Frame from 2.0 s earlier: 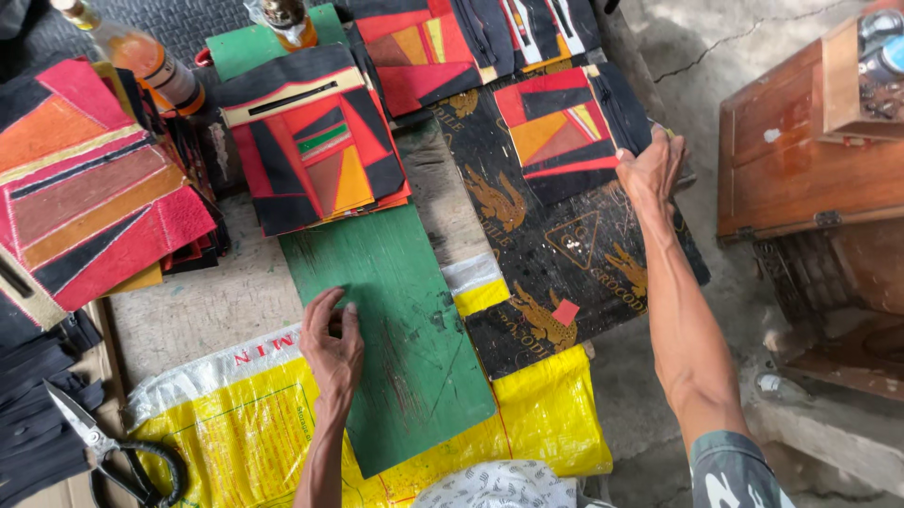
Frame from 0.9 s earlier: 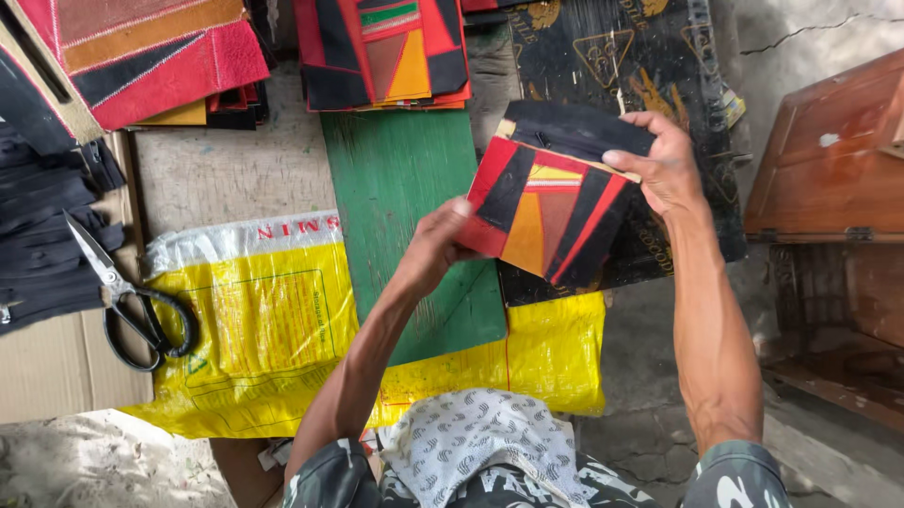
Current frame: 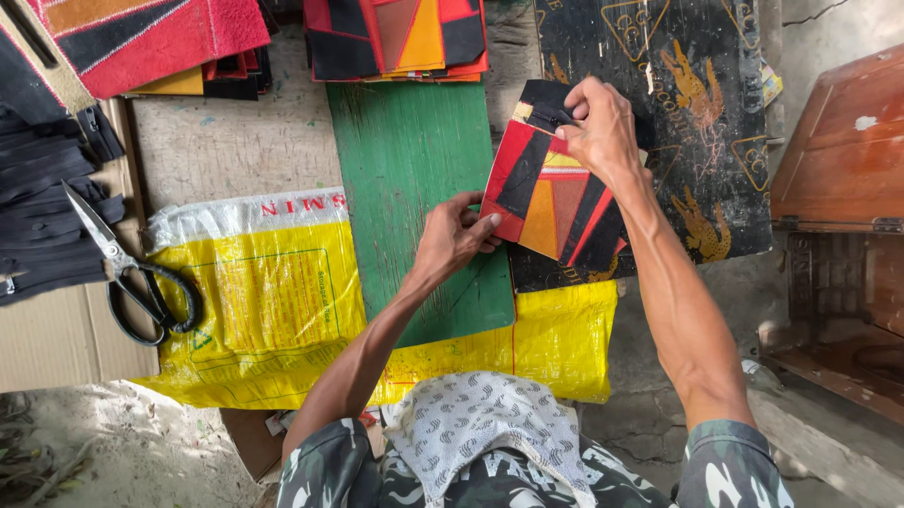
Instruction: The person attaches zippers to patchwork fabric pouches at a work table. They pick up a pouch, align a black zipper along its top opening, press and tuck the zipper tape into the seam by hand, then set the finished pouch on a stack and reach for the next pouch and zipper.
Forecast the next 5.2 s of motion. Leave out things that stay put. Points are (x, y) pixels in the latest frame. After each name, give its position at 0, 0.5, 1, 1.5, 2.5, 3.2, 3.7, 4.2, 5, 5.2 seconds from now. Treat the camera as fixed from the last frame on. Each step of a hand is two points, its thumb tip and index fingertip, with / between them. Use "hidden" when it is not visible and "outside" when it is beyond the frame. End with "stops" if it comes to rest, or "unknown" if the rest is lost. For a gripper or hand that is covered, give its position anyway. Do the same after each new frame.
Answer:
red, black and orange patchwork pouch panel: (565, 181) (594, 173) (594, 173) (594, 173) (594, 173) (594, 173) (591, 169) (634, 176) (447, 317) (432, 302)
black zipper: (568, 121) (657, 109) (463, 197) (438, 195) (431, 195) (426, 196) (409, 199) (416, 198) stops
left hand: (494, 217)/(489, 199) (522, 229)/(500, 215) (434, 212)/(439, 206) (433, 218)/(421, 202) (397, 193)/(387, 181) (363, 203)/(353, 188) (357, 212)/(352, 199) (476, 233)/(474, 215) (409, 324)/(407, 298) (386, 301)/(379, 292)
right hand: (562, 133)/(569, 110) (674, 97)/(679, 89) (488, 194)/(487, 184) (454, 198)/(455, 187) (435, 201)/(433, 191) (461, 192)/(461, 182) (617, 211)/(680, 179) (666, 225)/(704, 192) (513, 281)/(503, 256) (484, 277)/(489, 260)

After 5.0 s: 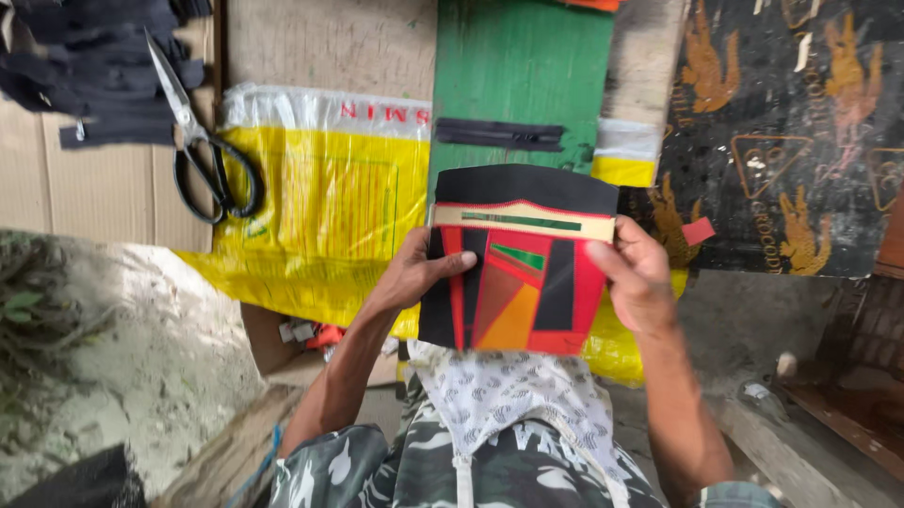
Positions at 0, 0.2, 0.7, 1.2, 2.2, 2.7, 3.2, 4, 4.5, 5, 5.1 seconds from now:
red, black and orange patchwork pouch panel: (518, 261) (502, 243) (491, 233) (488, 234) (492, 137) stops
left hand: (475, 259)/(476, 233) (454, 231)/(447, 221) (439, 211)/(437, 210) (439, 213)/(438, 209) (452, 129)/(449, 115) (451, 117)/(449, 107) (452, 116)/(449, 104) (453, 115)/(449, 106) (456, 119)/(451, 107) (425, 93)/(425, 134) (426, 102)/(427, 137)
right hand: (600, 239)/(594, 211) (561, 231)/(569, 214) (554, 204)/(573, 178) (553, 203)/(573, 179) (560, 102)/(579, 76) (554, 97)/(574, 70) (552, 97)/(573, 69) (551, 92)/(569, 63) (544, 110)/(552, 94) stops

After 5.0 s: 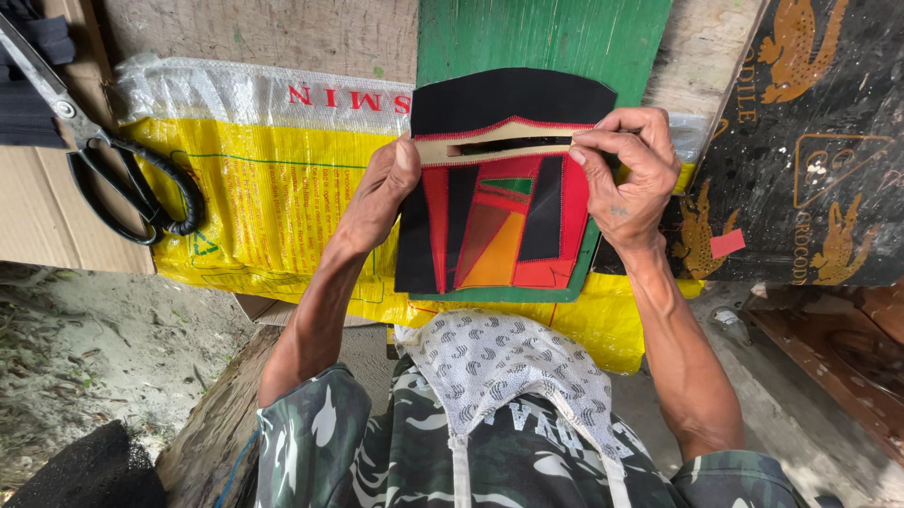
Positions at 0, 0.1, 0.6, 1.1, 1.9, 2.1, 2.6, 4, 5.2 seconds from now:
red, black and orange patchwork pouch panel: (503, 182) (502, 183) (503, 182) (502, 182) (514, 189) (529, 188) stops
black zipper: (508, 144) (509, 145) (508, 144) (506, 144) (515, 141) (530, 141) (526, 137) stops
left hand: (412, 135)/(412, 169) (415, 148)/(415, 175) (431, 155)/(459, 147) (428, 156)/(455, 149) (448, 149)/(459, 124) (449, 141)/(470, 115) (425, 135)/(433, 102) (438, 130)/(446, 84) (443, 133)/(439, 80)
right hand: (572, 145)/(581, 137) (572, 144)/(583, 136) (571, 144)/(582, 136) (561, 149)/(571, 138) (579, 151)/(581, 143) (599, 151)/(603, 144) (601, 147)/(596, 135) (600, 146)/(588, 131) (568, 148)/(576, 134)

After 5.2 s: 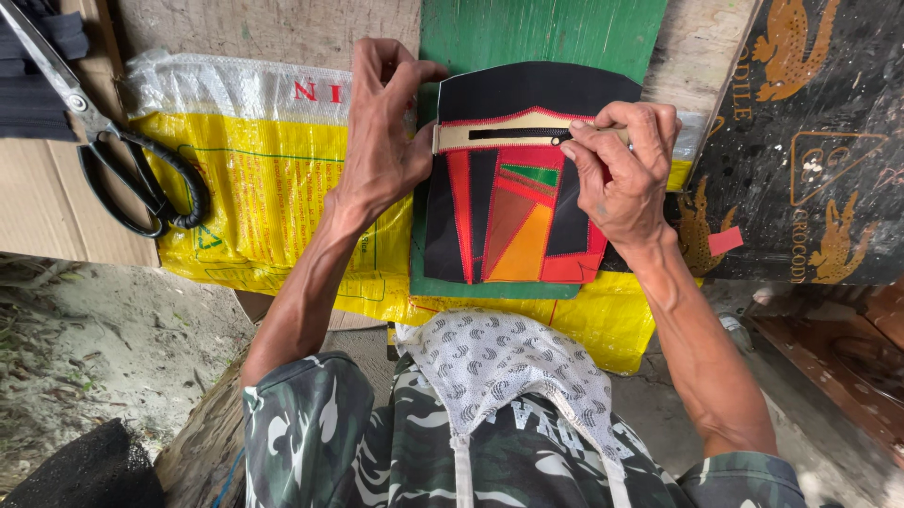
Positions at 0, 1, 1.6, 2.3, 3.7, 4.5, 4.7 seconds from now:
red, black and orange patchwork pouch panel: (525, 174) (520, 169) (519, 169) (516, 165) (517, 161) stops
black zipper: (523, 133) (519, 127) (517, 126) (511, 122) (511, 119) stops
left hand: (442, 126)/(438, 73) (430, 119)/(433, 61) (425, 119)/(430, 61) (423, 118)/(428, 58) (416, 111)/(426, 57) (410, 106)/(423, 51) (413, 106)/(424, 49)
right hand: (564, 141)/(572, 127) (547, 136)/(556, 116) (546, 141)/(533, 120) (512, 141)/(512, 121) (493, 139)/(477, 114) (463, 128)/(456, 107) (461, 125)/(451, 103)

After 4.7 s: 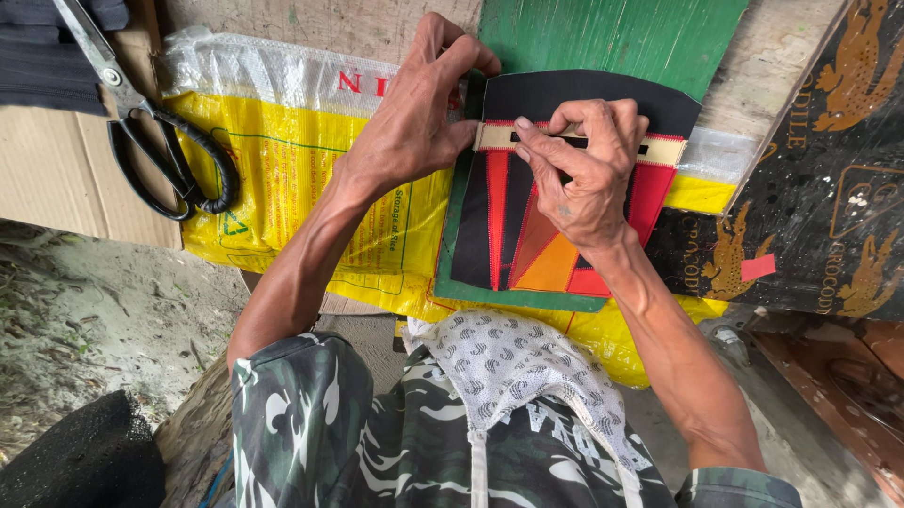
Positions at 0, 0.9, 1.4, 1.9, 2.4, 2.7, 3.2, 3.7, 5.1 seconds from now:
red, black and orange patchwork pouch panel: (572, 183) (570, 191) (573, 195) (566, 193) (565, 193) (565, 198) (563, 230) (678, 243) (588, 142)
black zipper: (572, 141) (588, 154) (592, 160) (587, 160) (581, 159) (585, 169) (581, 205) (684, 310) (566, 214)
left hand: (470, 122)/(492, 67) (511, 171)/(534, 148) (549, 165)/(565, 144) (601, 184)/(640, 153) (487, 165)/(505, 140) (511, 169)/(510, 99) (514, 199)/(504, 149) (506, 305)/(521, 327) (497, 217)/(494, 204)
right hand: (517, 146)/(514, 125) (556, 153)/(543, 137) (623, 172)/(635, 157) (654, 176)/(657, 160) (652, 176)/(665, 163) (666, 191)/(714, 136) (650, 216)/(697, 163) (834, 352)/(856, 355) (626, 236)/(640, 225)

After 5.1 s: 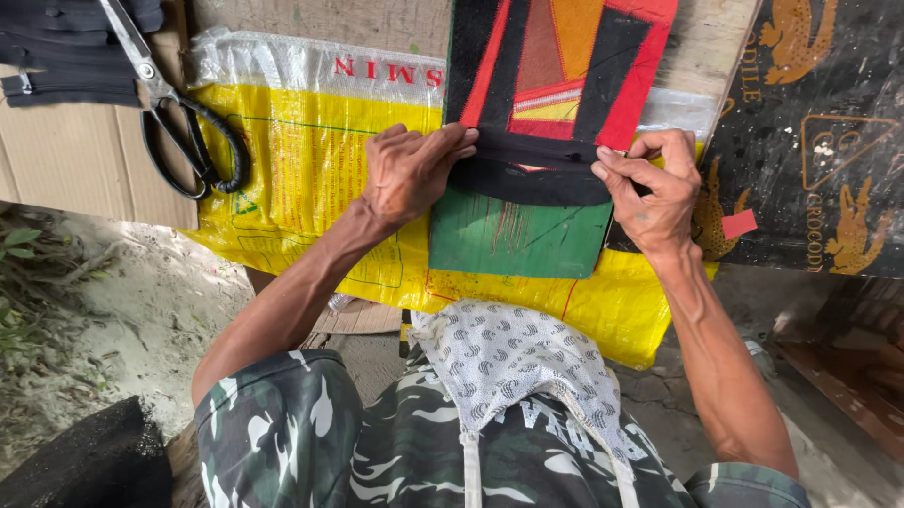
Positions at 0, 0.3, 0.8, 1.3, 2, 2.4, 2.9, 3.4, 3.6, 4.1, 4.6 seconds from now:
left hand: (470, 149)/(464, 132) (462, 154)/(462, 138) (551, 245)/(548, 197) (486, 230)/(465, 185) (561, 237)/(563, 188) (547, 223)/(529, 171) (505, 209)/(478, 155) (501, 232)/(483, 167) (502, 243)/(486, 177) (489, 240)/(476, 194) (487, 228)/(470, 193)
right hand: (593, 167)/(602, 148) (599, 171)/(606, 155) (581, 215)/(580, 207) (591, 210)/(593, 209) (582, 192)/(590, 179) (581, 184)/(593, 155) (579, 181)/(590, 145) (587, 206)/(592, 166) (591, 217)/(595, 176) (603, 236)/(593, 207) (597, 235)/(580, 199)

